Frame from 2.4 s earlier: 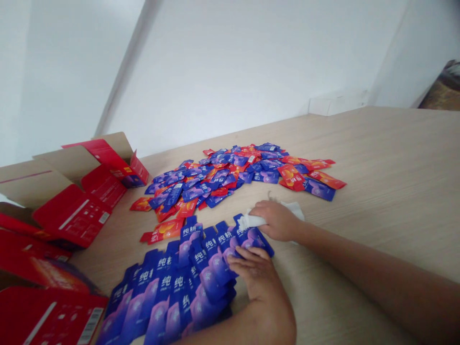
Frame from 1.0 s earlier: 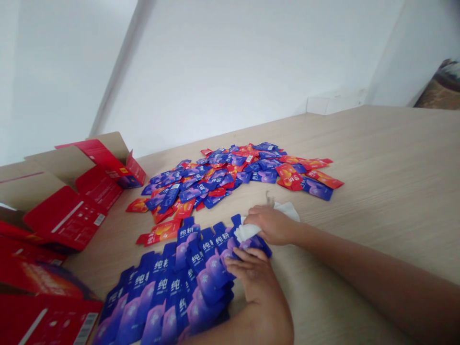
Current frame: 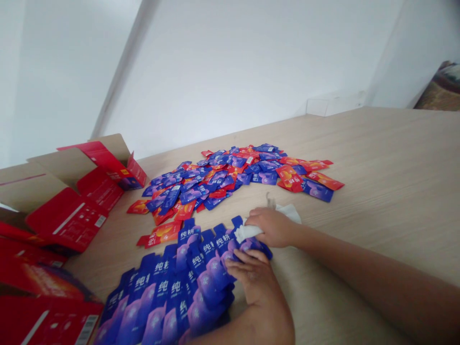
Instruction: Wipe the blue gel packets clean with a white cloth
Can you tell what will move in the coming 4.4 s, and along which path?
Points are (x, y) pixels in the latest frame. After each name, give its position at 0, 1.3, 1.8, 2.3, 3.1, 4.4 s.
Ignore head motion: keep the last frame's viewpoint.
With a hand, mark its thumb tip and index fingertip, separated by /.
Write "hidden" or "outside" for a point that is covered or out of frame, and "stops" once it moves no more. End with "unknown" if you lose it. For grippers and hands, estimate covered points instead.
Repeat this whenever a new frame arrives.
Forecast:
white cloth: (250, 231) (250, 229) (252, 225) (252, 224) (251, 241) (250, 228)

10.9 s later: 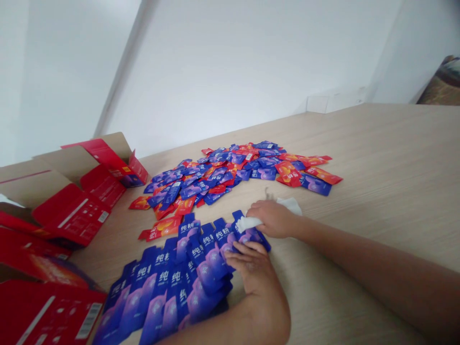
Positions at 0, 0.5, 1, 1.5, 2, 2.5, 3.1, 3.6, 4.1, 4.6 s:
white cloth: (250, 222) (251, 223) (249, 225) (248, 227) (248, 229) (247, 236) (245, 234) (246, 236) (245, 236) (245, 232)
right hand: (257, 228)/(250, 222) (257, 228)/(250, 223) (256, 230)/(251, 225) (256, 233)/(249, 227) (255, 235)/(248, 229) (254, 240)/(248, 236) (253, 237)/(247, 231) stops

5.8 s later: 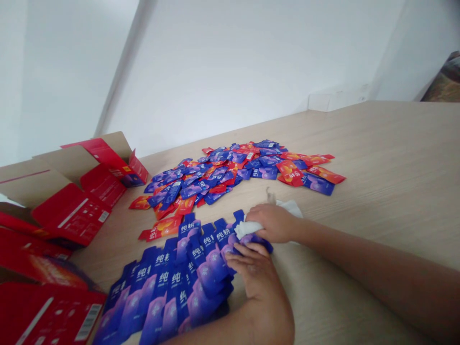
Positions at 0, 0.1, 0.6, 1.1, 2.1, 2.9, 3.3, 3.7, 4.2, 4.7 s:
white cloth: (250, 227) (252, 220) (252, 223) (249, 231) (251, 232) (248, 229) (248, 236) (251, 220) stops
right hand: (257, 233)/(250, 227) (258, 228)/(252, 222) (258, 230)/(252, 224) (256, 236)/(250, 230) (256, 237)/(249, 229) (255, 234)/(249, 227) (253, 238)/(247, 230) (256, 228)/(250, 220) stops

